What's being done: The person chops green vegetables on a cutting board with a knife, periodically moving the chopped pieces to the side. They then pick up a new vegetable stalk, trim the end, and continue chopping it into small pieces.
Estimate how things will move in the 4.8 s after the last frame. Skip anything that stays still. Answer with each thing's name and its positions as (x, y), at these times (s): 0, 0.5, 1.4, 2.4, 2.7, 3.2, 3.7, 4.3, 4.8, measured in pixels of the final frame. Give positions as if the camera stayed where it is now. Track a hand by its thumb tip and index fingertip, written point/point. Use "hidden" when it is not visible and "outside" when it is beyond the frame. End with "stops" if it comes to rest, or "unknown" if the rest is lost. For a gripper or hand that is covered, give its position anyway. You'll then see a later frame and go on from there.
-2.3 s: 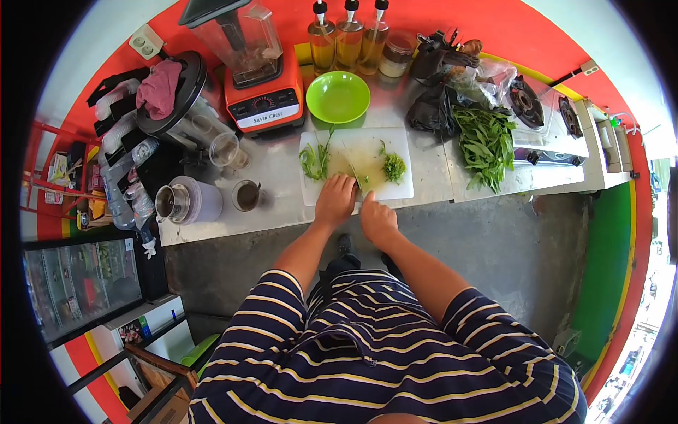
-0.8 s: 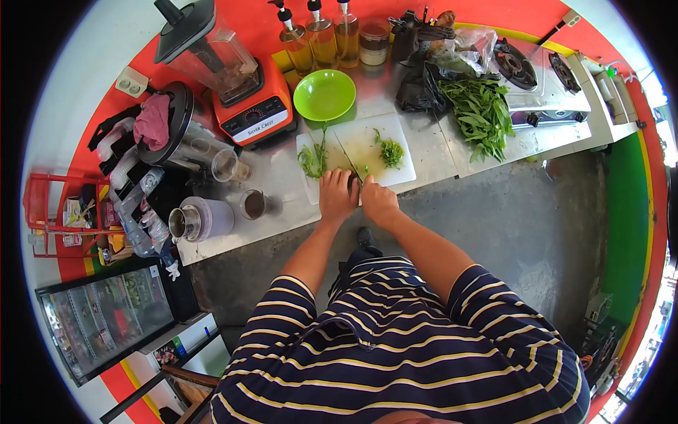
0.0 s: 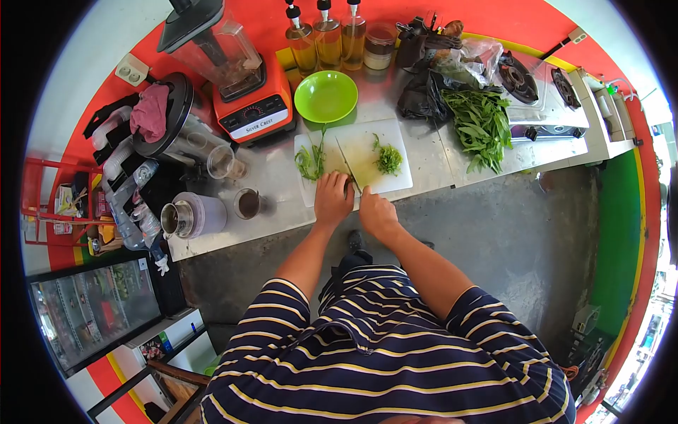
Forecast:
kitchen knife: (350, 170) (347, 169) (344, 170) (345, 179) (339, 166) (361, 161) (353, 172) (366, 163) (385, 163)
small bunch of leafy greens: (347, 183) (345, 182) (344, 185) (341, 192) (341, 189) (323, 205) (304, 259) hidden hidden
short green stalk: hidden hidden hidden hidden hidden hidden hidden (333, 199) (363, 172)
left hand: (350, 183)/(348, 178) (349, 182)/(345, 176) (347, 185)/(345, 181) (342, 188)/(342, 182) (343, 187)/(342, 183) (329, 200)/(326, 197) (308, 249)/(306, 249) (335, 197)/(332, 192) (367, 173)/(366, 171)
right hand: (367, 202)/(370, 196) (367, 207)/(371, 196) (364, 199)/(368, 189) (362, 210)/(365, 201) (360, 201)/(363, 191) (383, 190)/(383, 178) (363, 203)/(368, 191) (374, 197)/(382, 185) (389, 196)/(400, 192)

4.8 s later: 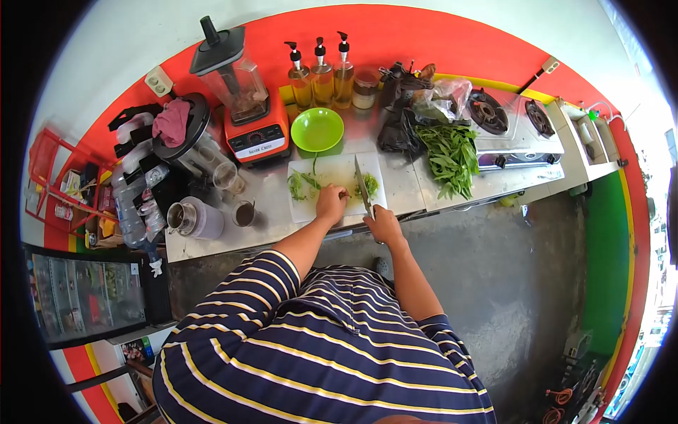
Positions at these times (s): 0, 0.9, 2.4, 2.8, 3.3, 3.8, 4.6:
kitchen knife: (362, 188) (346, 186) (340, 186) (339, 184) (336, 182) (343, 186) (351, 183)
left hand: (347, 196)/(347, 194) (339, 195)/(342, 195) (339, 195)/(338, 195) (338, 197)/(339, 196) (338, 198)/(336, 196) (311, 187)/(308, 188) (300, 211)/(297, 210)
right hand: (365, 216)/(375, 213) (358, 212)/(362, 203) (354, 221)/(357, 210) (353, 219)/(356, 208) (349, 214)/(354, 202) (362, 213)/(365, 206) (365, 211)/(370, 206)

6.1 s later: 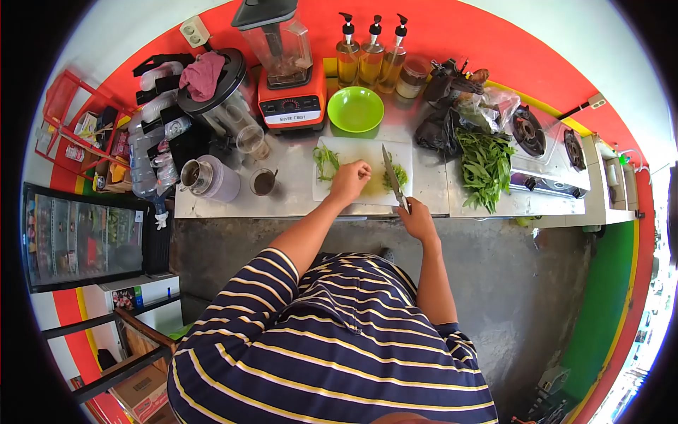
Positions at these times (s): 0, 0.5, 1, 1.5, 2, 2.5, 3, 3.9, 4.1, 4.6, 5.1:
kitchen knife: (393, 177) (375, 174) (371, 175) (370, 173) (367, 168) (365, 166) (363, 169) (361, 172) stops
long thin green stalk: (367, 173) (354, 188) (352, 185) (348, 188) (347, 186) (347, 185) (347, 185) (348, 186) stops
left hand: (370, 174)/(369, 167) (349, 198)/(350, 180) (337, 211)/(342, 186) (340, 216)/(341, 186) (346, 223)/(342, 186) stops
right hand: (399, 206)/(405, 202) (380, 202)/(389, 197) (383, 207)/(387, 193) (383, 207)/(386, 194) (379, 201)/(382, 193) (372, 201)/(379, 189) (370, 206)/(375, 195) (368, 208)/(374, 201) (368, 204)/(374, 196) (368, 209)/(374, 200) (367, 211)/(372, 202)

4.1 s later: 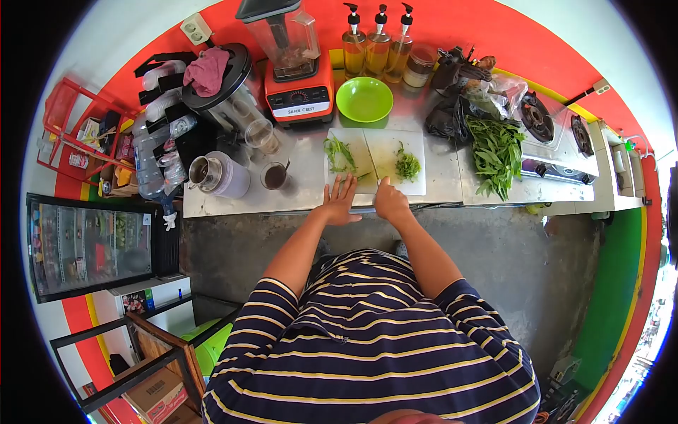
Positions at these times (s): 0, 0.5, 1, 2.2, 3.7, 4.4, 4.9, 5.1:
kitchen knife: (372, 161) (371, 162) (370, 164) (369, 169) (364, 165) (359, 170) (360, 172) (373, 173)
left hand: (360, 216)/(354, 176) (358, 212)/(354, 175) (365, 182)/(367, 176) (362, 178)/(365, 175) (361, 179)/(361, 177) (359, 179)/(359, 175) stops
right hand: (382, 194)/(387, 186) (383, 199)/(388, 190) (382, 201)/(386, 191) (381, 208)/(387, 195) (378, 204)/(384, 194) (377, 210)/(381, 199) (375, 209)/(380, 194) (385, 211)/(392, 199)

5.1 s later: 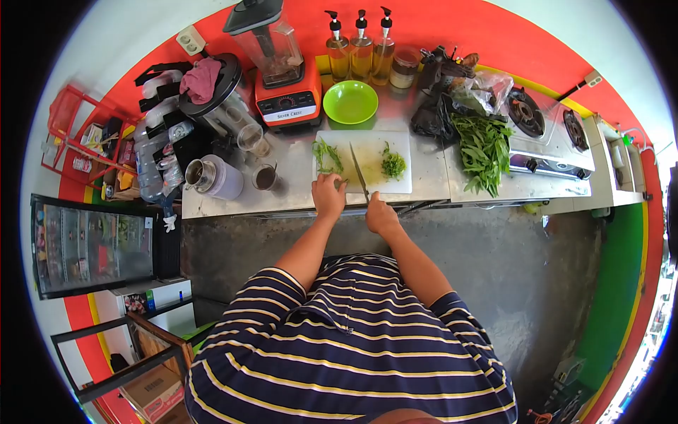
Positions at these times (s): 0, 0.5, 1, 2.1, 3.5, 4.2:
kitchen knife: (359, 173) (381, 170) (372, 175) (367, 165) (361, 164) (357, 166)
long thin green stalk: (343, 181) (371, 179) (369, 177) (365, 181) stops
left hand: (341, 181)/(340, 179) (370, 180)/(368, 178) (367, 178)/(368, 175) (366, 179)/(364, 178) (360, 181)/(359, 180) (358, 180)/(357, 179)
right hand: (371, 209)/(378, 198) (390, 207)/(397, 197) (379, 204)/(385, 192) (378, 204)/(384, 193) (374, 201)/(380, 185) (370, 203)/(376, 194)

